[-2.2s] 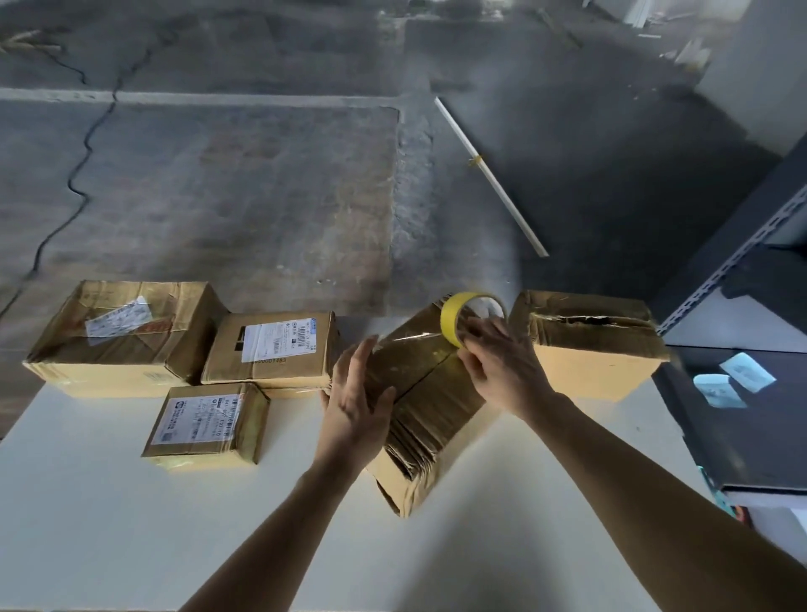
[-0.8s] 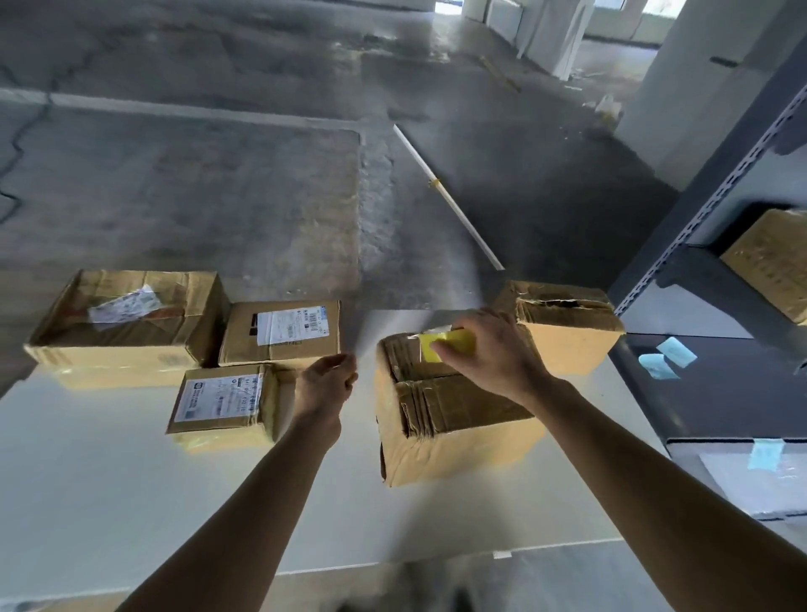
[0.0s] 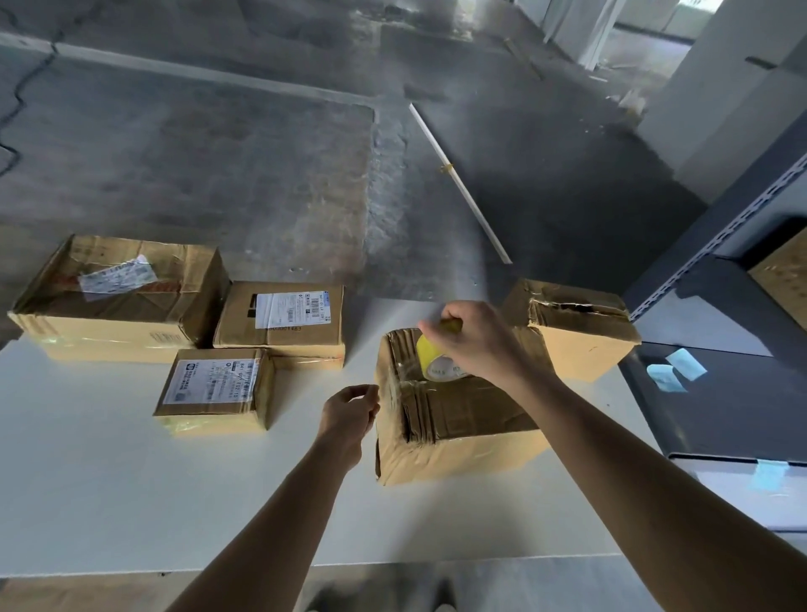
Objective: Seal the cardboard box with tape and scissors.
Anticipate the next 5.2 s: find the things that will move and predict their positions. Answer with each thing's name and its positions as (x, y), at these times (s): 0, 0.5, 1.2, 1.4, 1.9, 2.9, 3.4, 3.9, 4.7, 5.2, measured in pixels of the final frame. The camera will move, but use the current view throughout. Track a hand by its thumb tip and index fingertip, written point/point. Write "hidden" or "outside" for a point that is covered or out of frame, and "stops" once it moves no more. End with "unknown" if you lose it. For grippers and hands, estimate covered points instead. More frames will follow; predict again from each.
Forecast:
worn cardboard box: (456, 410) (458, 411) (467, 418) (476, 417) (514, 402) (489, 407) (483, 405) (485, 409) stops
yellow tape roll: (443, 352) (448, 354) (454, 358) (456, 358) (463, 355) (473, 366) (474, 367) (468, 369) (469, 372) (522, 369)
left hand: (374, 390)/(377, 389) (388, 388)/(384, 388) (456, 413)/(409, 333) (437, 420)/(419, 310) (437, 455)/(441, 331) (440, 453)/(422, 336) (445, 368)/(419, 328) (424, 363)/(405, 326) (414, 383)/(382, 335) (420, 373)/(387, 334)
right hand: (419, 318)/(439, 335) (424, 322)/(444, 335) (434, 324)/(450, 328) (439, 330)/(449, 328) (449, 349)/(453, 327) (458, 350)/(468, 354) (451, 351)/(464, 356) (444, 354)/(459, 359) (474, 330)/(458, 346) (500, 338)/(518, 357)

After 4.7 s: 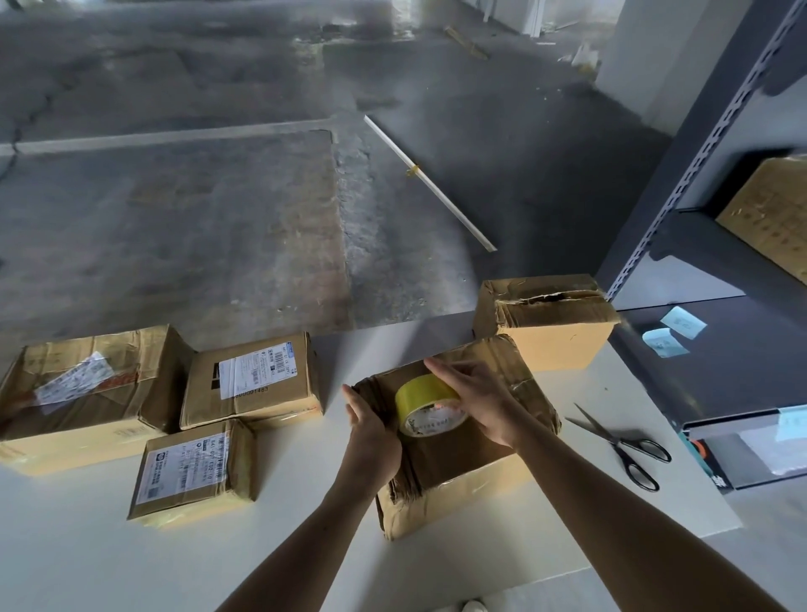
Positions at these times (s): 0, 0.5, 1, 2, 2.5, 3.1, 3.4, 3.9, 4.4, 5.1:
worn cardboard box: (454, 442) (457, 441) (432, 445) (434, 446) (436, 446) (435, 447) (436, 446) stops
yellow tape roll: (430, 406) (485, 390) (470, 409) (469, 408) (469, 409) (465, 410) (460, 409) (465, 409) (537, 408) (563, 422)
left hand: (385, 425)/(343, 382) (389, 413)/(347, 379) (361, 405)/(360, 361) (409, 492)/(428, 371) (435, 476)/(382, 372) (454, 456)/(398, 400) (482, 462)/(419, 395) (477, 471)/(437, 394) (472, 469)/(432, 396) (496, 468)/(456, 399)
right hand: (423, 363)/(417, 379) (456, 363)/(480, 378) (437, 378)/(455, 396) (436, 383)/(451, 398) (439, 381)/(452, 391) (433, 383)/(452, 400) (428, 378)/(447, 399) (456, 371)/(455, 398) (508, 357)/(536, 389) (531, 388)/(557, 412)

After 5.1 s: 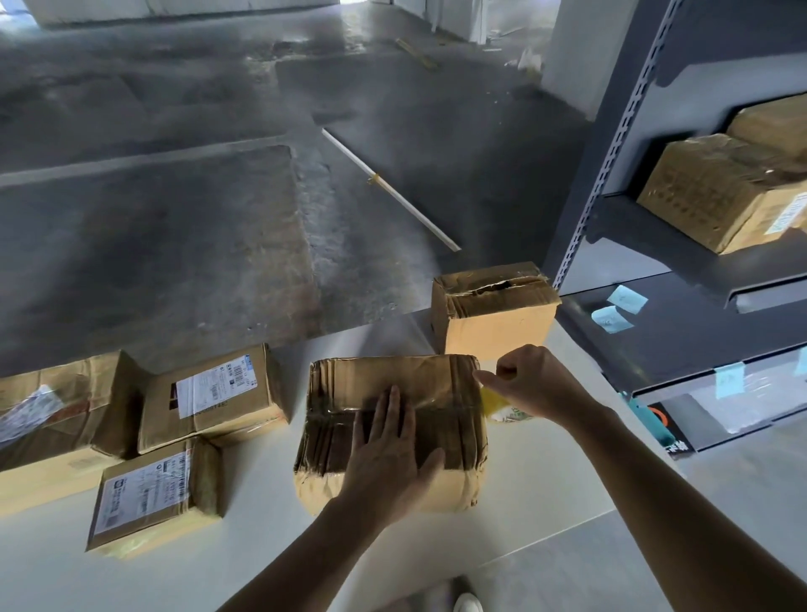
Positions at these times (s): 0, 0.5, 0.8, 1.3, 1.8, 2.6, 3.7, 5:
worn cardboard box: (393, 432) (393, 440) (386, 434) (365, 419) (364, 420) (362, 418) (400, 462) (400, 462)
yellow tape roll: (507, 399) (502, 395) (504, 401) (488, 413) (484, 422) (490, 426) (513, 404) (523, 382)
left hand: (446, 449)/(408, 389) (531, 448)/(455, 398) (491, 448)/(449, 407) (461, 437)/(453, 391) (464, 442)/(462, 391) (471, 411)/(452, 348) (502, 396)/(502, 399) (513, 387)/(521, 385)
right hand: (476, 371)/(502, 390) (473, 363)/(502, 386) (481, 372)/(513, 393) (484, 380)/(499, 414) (469, 390)/(496, 423) (486, 398)/(488, 419) (498, 383)/(528, 374) (572, 458)/(582, 429)

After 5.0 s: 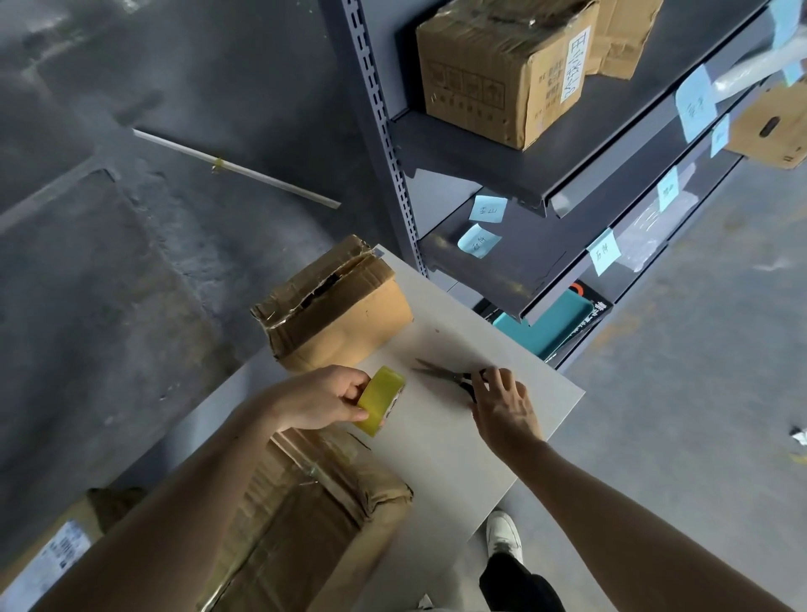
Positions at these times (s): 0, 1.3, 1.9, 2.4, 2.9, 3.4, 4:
yellow tape roll: (380, 400) (377, 403) (379, 400) (380, 402) (384, 389) (388, 357) (385, 375)
black-handled scissors: (462, 379) (437, 490) (402, 487) (392, 481) (400, 469) (434, 419) (464, 420)
left hand: (369, 415)/(380, 404) (367, 405)/(381, 390) (369, 407)/(380, 389) (373, 411)/(381, 388) (374, 403)/(382, 387) (383, 370)/(389, 348) (371, 375)/(382, 356)
right hand: (479, 425)/(479, 389) (451, 517)/(428, 495) (395, 498)/(406, 488) (389, 495)/(397, 481) (395, 486)/(409, 472) (443, 431)/(449, 405) (408, 386)/(418, 348)

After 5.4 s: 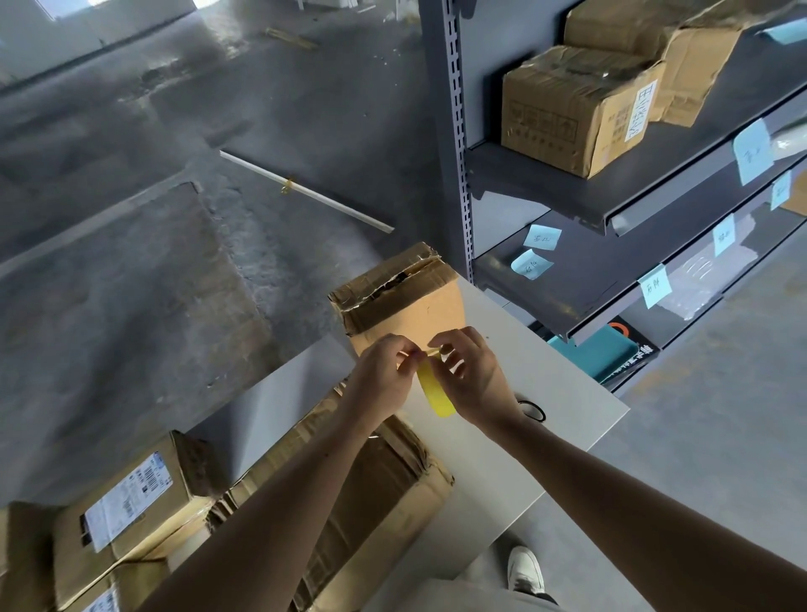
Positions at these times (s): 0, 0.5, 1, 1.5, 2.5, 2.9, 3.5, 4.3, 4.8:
yellow tape roll: (436, 384) (438, 384) (438, 388) (436, 379) (488, 349) (489, 349) (488, 357) stops
left hand: (420, 350)/(418, 349) (421, 356)/(419, 352) (429, 364)/(424, 353) (430, 378)/(422, 342) (409, 359)/(407, 346) (407, 356)/(402, 359) (359, 363)/(354, 345) (317, 480)/(292, 424) (300, 501)/(263, 446)
right hand: (431, 356)/(429, 344) (433, 363)/(428, 353) (438, 360)/(435, 361) (431, 359)/(429, 360) (487, 402)/(472, 378) (472, 389)/(465, 372) (389, 357)/(388, 366) (325, 460)/(357, 380) (344, 439)/(384, 388)

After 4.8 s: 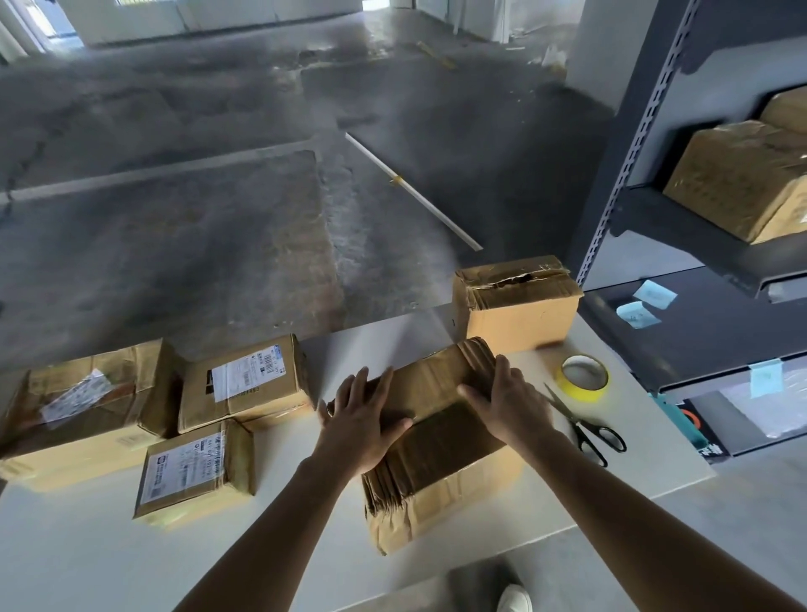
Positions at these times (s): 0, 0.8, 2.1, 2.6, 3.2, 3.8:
left hand: (410, 418)/(389, 365) (414, 425)/(388, 364) (420, 429)/(388, 366) (417, 421)/(385, 364) (400, 427)/(361, 437) (350, 416)/(355, 441)
right hand: (458, 384)/(497, 359) (469, 381)/(503, 375) (462, 387)/(499, 398) (494, 371)/(506, 390) (433, 401)/(497, 353) (481, 377)/(507, 383)

